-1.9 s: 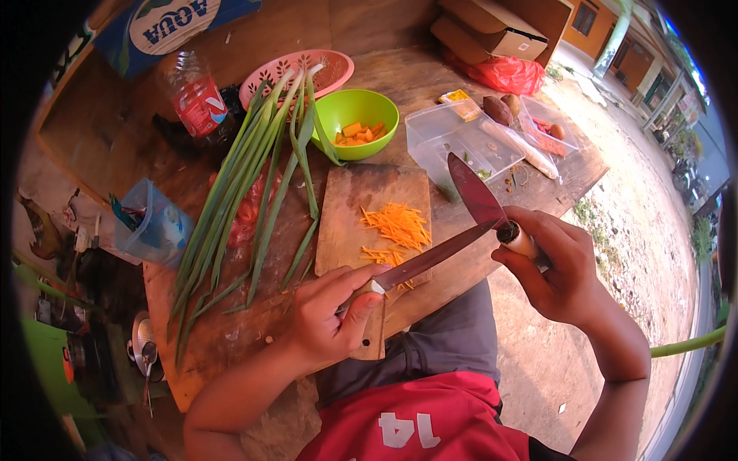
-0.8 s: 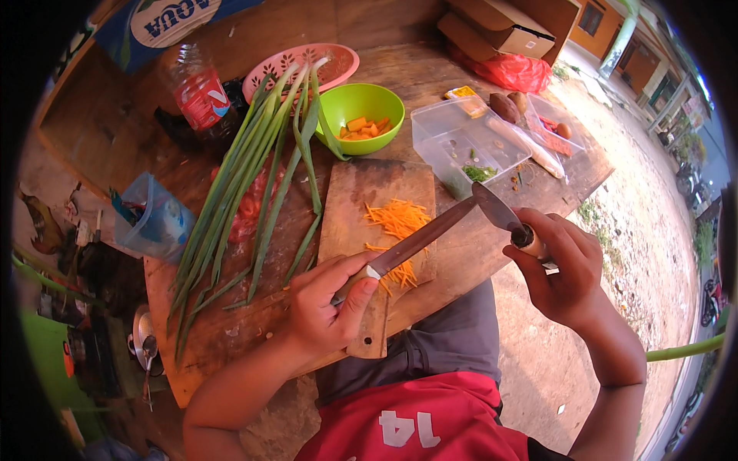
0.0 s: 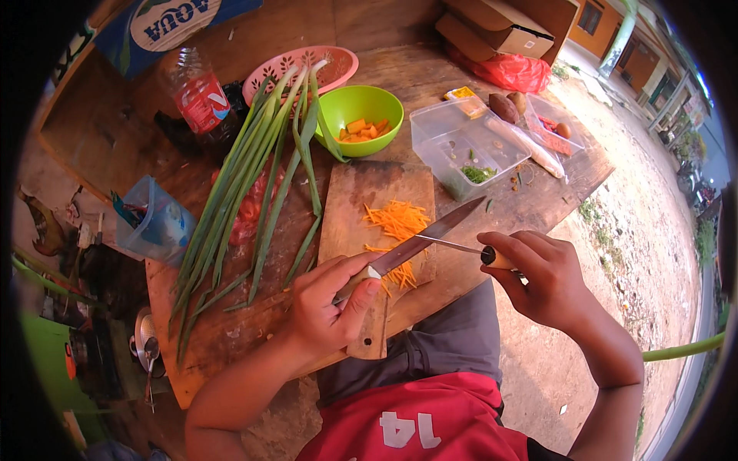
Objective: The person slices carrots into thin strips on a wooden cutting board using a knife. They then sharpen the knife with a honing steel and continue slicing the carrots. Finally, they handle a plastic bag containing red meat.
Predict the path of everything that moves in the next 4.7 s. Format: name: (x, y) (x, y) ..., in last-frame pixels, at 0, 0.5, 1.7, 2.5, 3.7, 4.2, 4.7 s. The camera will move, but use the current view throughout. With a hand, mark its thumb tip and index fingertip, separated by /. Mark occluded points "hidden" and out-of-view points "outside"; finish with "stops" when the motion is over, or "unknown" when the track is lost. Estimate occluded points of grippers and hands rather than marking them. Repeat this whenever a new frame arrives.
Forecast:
long knife with grey handle: (399, 255) (397, 254) (389, 259) (379, 250) (370, 269) (367, 257) (371, 260)
knife with white and black handle: (479, 252) (473, 258) (475, 287) (461, 319) (463, 284) (468, 263) (467, 252)
left hand: (378, 281)/(376, 252) (375, 282)/(373, 256) (370, 282)/(366, 251) (363, 279)/(358, 255) (360, 288)/(354, 264) (352, 283)/(349, 263) (351, 285)/(350, 266)
right hand: (492, 269)/(485, 236) (496, 266)/(486, 237) (497, 318)/(477, 285) (489, 329)/(467, 290) (487, 313)/(463, 292) (485, 284)/(476, 248) (484, 285)/(475, 243)

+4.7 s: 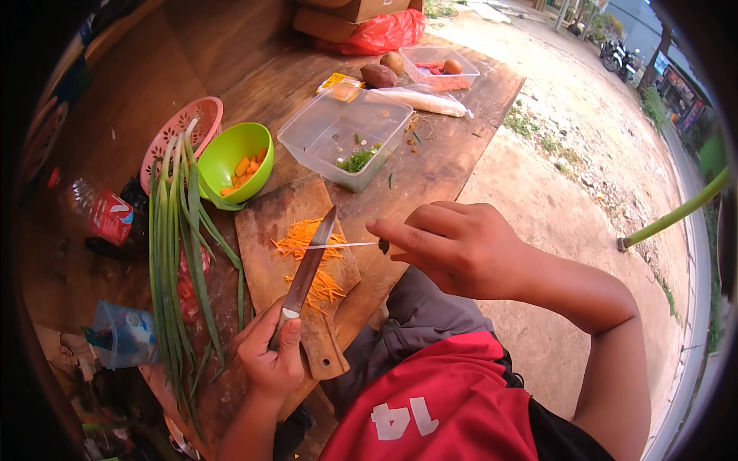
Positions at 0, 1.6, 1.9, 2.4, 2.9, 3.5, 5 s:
long knife with grey handle: (300, 287) (286, 292) (277, 277) (278, 278) (269, 272) (270, 268) (273, 267)
knife with white and black handle: (375, 244) (379, 241) (344, 285) (362, 274) (357, 275) (314, 244) (347, 209)
left hand: (291, 318)/(286, 299) (281, 321)/(273, 299) (275, 309)/(273, 292) (273, 305)/(264, 286) (270, 303)/(261, 284) (266, 301)/(257, 282) (269, 299)/(257, 277)
right hand: (410, 266)/(376, 234) (409, 277)/(377, 240) (392, 317)/(345, 278) (393, 307)/(369, 284) (391, 271)/(351, 244) (364, 251)/(318, 225) (374, 235)/(346, 198)

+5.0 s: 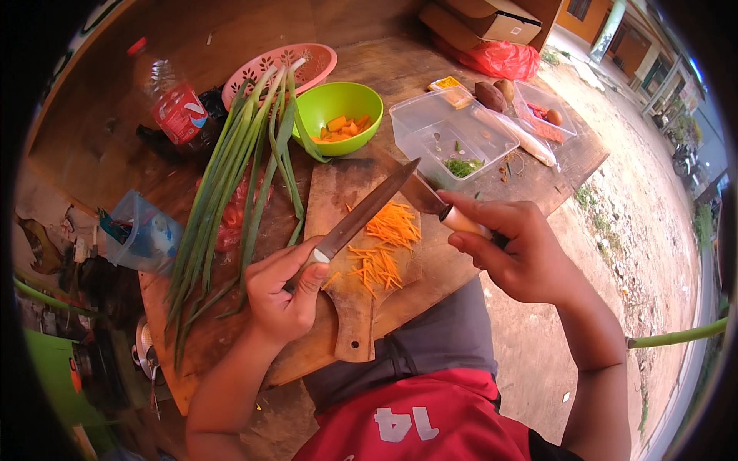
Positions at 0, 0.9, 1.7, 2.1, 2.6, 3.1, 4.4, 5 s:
long knife with grey handle: (343, 232) (320, 217) (334, 231) (339, 232) (326, 225) (317, 227) (390, 296) (392, 298)
knife with white and black handle: (441, 207) (423, 320) (432, 208) (452, 195) (414, 248) (434, 186) (484, 222) (484, 222)
left hand: (325, 261)/(320, 235) (312, 254)/(308, 231) (317, 261)/(316, 237) (318, 263)/(313, 235) (311, 261)/(308, 233) (300, 256)/(299, 232) (360, 308)/(373, 306) (354, 313)/(375, 312)
right hand: (458, 241)/(442, 197) (455, 313)/(422, 273) (448, 259)/(426, 199) (457, 252)/(433, 209) (451, 260)/(421, 228) (440, 257)/(419, 190) (423, 305)/(420, 258) (420, 306)/(420, 267)

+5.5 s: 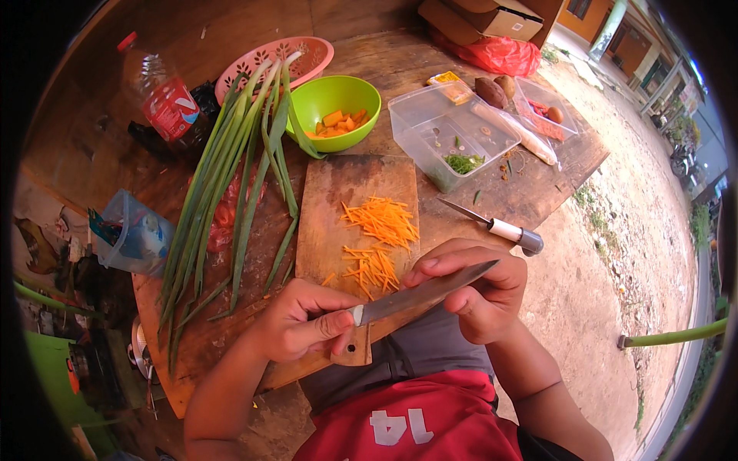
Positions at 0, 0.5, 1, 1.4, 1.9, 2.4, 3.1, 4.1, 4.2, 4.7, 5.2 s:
long knife with grey handle: (390, 304) (392, 304) (396, 293) (398, 294) (397, 290) (397, 287) (395, 283) (395, 276) stops
left hand: (351, 317)/(375, 317) (351, 314)/(383, 320) (351, 317)/(379, 323) (355, 318)/(359, 333) (357, 316)/(363, 323) (357, 315)/(364, 319) (361, 317)/(366, 311) (371, 318)/(361, 314) stops
right hand: (434, 303)/(420, 268) (438, 298)/(420, 268) (435, 275)/(423, 248) (446, 286)/(420, 238) (446, 286)/(423, 242) (441, 282)/(423, 241) (437, 273)/(424, 229) (438, 254)/(420, 224) stops

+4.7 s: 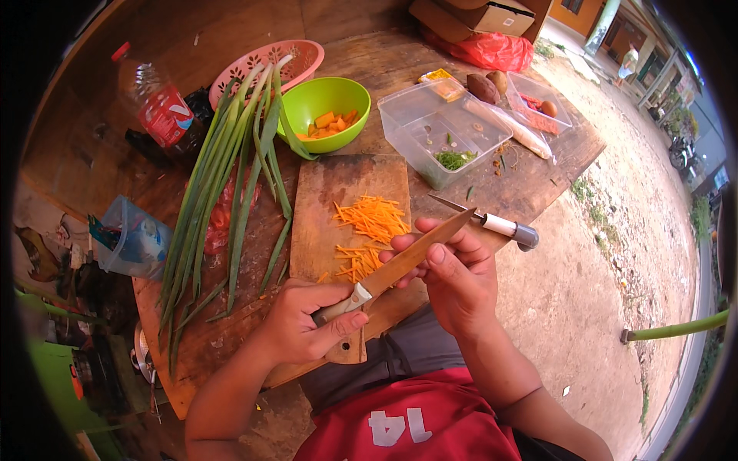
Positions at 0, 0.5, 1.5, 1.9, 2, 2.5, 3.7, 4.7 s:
long knife with grey handle: (387, 274) (386, 273) (388, 278) (389, 277) (389, 276) (385, 274) (367, 259) (362, 238)
left hand: (366, 317)/(353, 313) (367, 318)/(355, 312) (366, 316)/(370, 291) (367, 315)/(370, 292) (366, 315)/(368, 292) (363, 307)/(361, 284) (352, 296)/(353, 279) (337, 374)/(298, 231)
right hand: (428, 250)/(410, 220) (428, 247)/(411, 221) (425, 248)/(426, 241) (422, 249)/(425, 245) (420, 249)/(425, 245) (435, 250)/(432, 231) (499, 223)/(479, 271) (345, 285)/(349, 267)

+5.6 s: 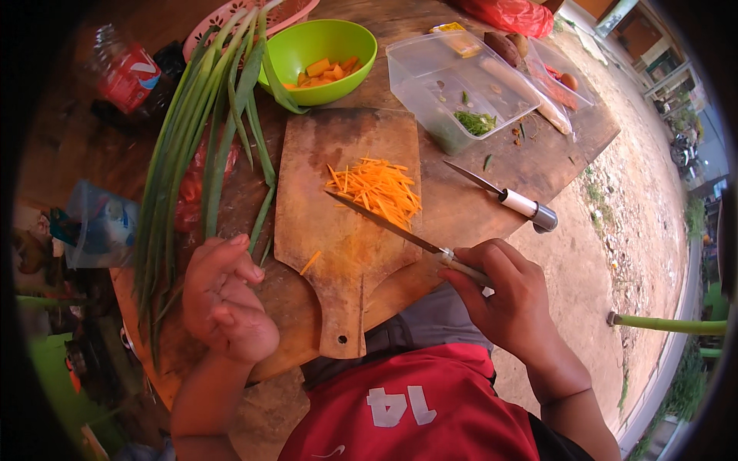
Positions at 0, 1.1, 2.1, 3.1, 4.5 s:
long knife with grey handle: (415, 240) (481, 215) (532, 222) (381, 286) (371, 284)
carrot piece: hidden hidden (315, 55) hidden (344, 260)
left hand: (211, 324)/(230, 232) (273, 159)/(276, 137) (306, 64)/(317, 49) (335, 278)/(340, 260) (337, 278)/(338, 267)
right hand: (446, 285)/(455, 267) (482, 254)/(491, 248) (531, 262)/(540, 254) (439, 361)/(394, 282) (431, 341)/(382, 278)

